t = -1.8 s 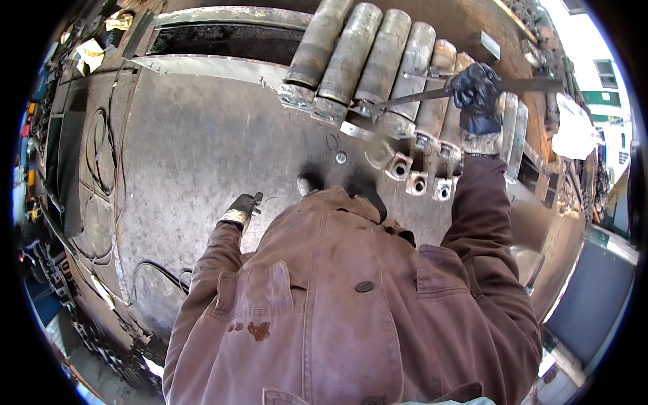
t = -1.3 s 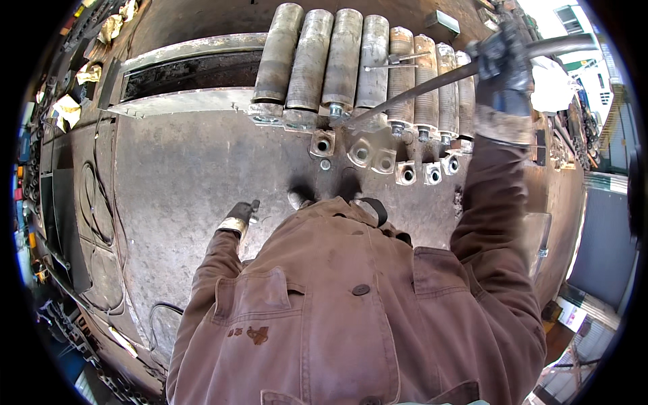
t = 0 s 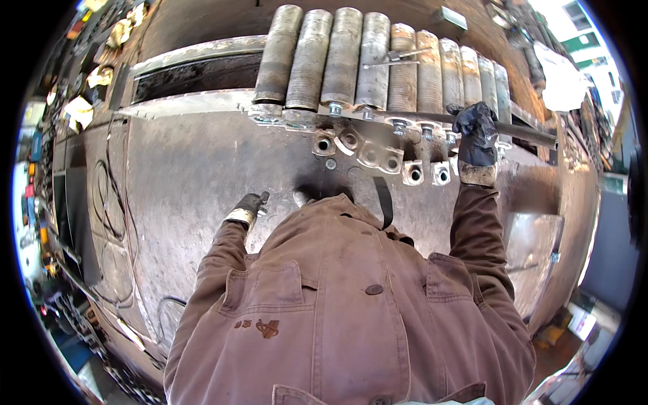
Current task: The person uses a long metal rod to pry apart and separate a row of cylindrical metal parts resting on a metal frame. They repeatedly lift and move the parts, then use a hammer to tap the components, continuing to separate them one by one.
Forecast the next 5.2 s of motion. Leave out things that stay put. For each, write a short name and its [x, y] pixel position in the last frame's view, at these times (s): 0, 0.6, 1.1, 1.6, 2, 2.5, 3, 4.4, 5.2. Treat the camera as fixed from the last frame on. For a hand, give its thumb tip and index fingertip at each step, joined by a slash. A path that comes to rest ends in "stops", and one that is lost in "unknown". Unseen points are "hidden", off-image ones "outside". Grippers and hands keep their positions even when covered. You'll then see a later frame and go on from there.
long metal rod wrench: [451, 119] [355, 30] [206, 41] [248, 49] [242, 46] [240, 28] [345, 46] [342, 52] [436, 214]
square metal bearing block: [266, 114] [266, 114] [266, 114] [262, 112] [281, 156] stops
square metal bearing block: [299, 120] [299, 120] [299, 120] [299, 120] [299, 120] [299, 120] [299, 120] [292, 133] [307, 161]
left hand: [268, 194]/[266, 204] [235, 229]/[237, 243] [198, 194]/[203, 204] [194, 217]/[200, 226] [200, 226]/[206, 236] [206, 209]/[212, 218] [223, 212]/[229, 223] [191, 188]/[192, 198] [239, 163]/[236, 169]
right hand: [483, 103]/[474, 122] outside outside/[202, 7] [248, 3]/[249, 20] outside/[253, 13] outside outside/[384, 2] [364, 4]/[362, 14] [464, 203]/[443, 216]

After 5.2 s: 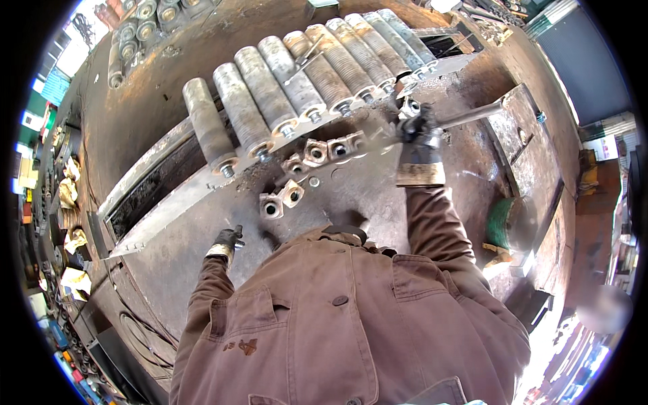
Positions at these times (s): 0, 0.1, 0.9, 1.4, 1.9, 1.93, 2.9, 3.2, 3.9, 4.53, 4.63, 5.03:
long metal rod wrench: [415, 132] [442, 139] [497, 33] [479, 34] [465, 34] [462, 27] [472, 41] [473, 52] [462, 54] [452, 56] [454, 57] [466, 59]
short tubular socket wrench: [309, 53] [309, 53] [309, 53] [309, 53] [309, 53] [309, 53] [309, 53] [309, 53] [309, 53] [304, 53] [300, 64] [296, 98]
square metal bearing block: [405, 86] [405, 86] [405, 86] [405, 86] [403, 85] [406, 86] [379, 114] stops
left hand: [240, 227]/[240, 235] [250, 225]/[251, 232] [324, 167]/[319, 177] [324, 144]/[323, 155] [366, 195]/[370, 212] [370, 192]/[372, 209] [368, 188]/[371, 200] [364, 186]/[361, 201] [324, 84]/[304, 82] [311, 60]/[302, 61] [308, 65]/[300, 67] [289, 75]/[294, 84]
right hand: [427, 107]/[422, 129] [467, 104]/[461, 129] [511, 16]/[508, 29] [488, 18]/[486, 27] [480, 18]/[474, 20] [473, 10]/[468, 13] [472, 24]/[475, 32] [482, 38]/[481, 49] [476, 51]/[477, 56] [469, 55]/[468, 60] [470, 57]/[470, 62] [481, 60]/[468, 68]

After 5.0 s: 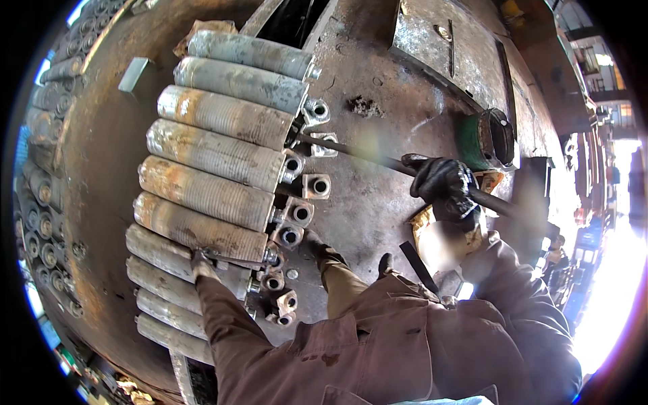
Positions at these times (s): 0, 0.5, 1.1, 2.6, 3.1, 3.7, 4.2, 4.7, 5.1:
long metal rod wrench: [420, 174] [513, 194] [529, 282] [516, 286] [536, 294] [542, 295] [533, 320] [544, 339] [539, 336]
short tubular socket wrench: [223, 262] [236, 264] hidden [539, 191] [545, 195] [559, 226] [549, 245] [547, 274] [539, 273]
left hand: [193, 245]/[205, 244] [201, 258]/[215, 256] [380, 185]/[376, 196] [533, 194]/[532, 194] [538, 200]/[537, 200] [554, 224]/[554, 225] [545, 243]/[545, 243] [543, 274]/[543, 274] [537, 273]/[536, 271]
right hand: [462, 187]/[432, 196] [497, 161]/[487, 172] [518, 262]/[513, 266] [498, 276]/[496, 275] [523, 291]/[521, 289] [528, 293]/[528, 294] [520, 320]/[520, 318] [540, 350]/[540, 348] [532, 348]/[535, 344]

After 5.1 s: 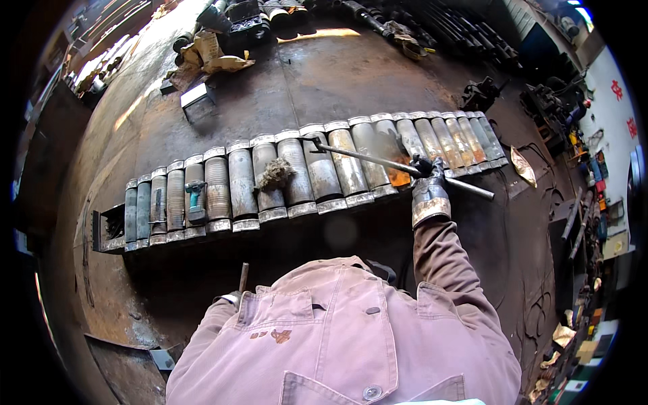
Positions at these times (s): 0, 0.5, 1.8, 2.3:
long metal rod wrench: [402, 168] [396, 141] [299, 153] hidden
short tubular socket wrench: [243, 279] [268, 225] [228, 234] [194, 322]
left hand: [250, 292]/[248, 293] [277, 235]/[280, 242] [226, 226]/[215, 229] [204, 322]/[208, 323]
right hand: [444, 164]/[432, 165] [442, 129]/[433, 128] [247, 253]/[238, 254] [252, 183]/[255, 177]

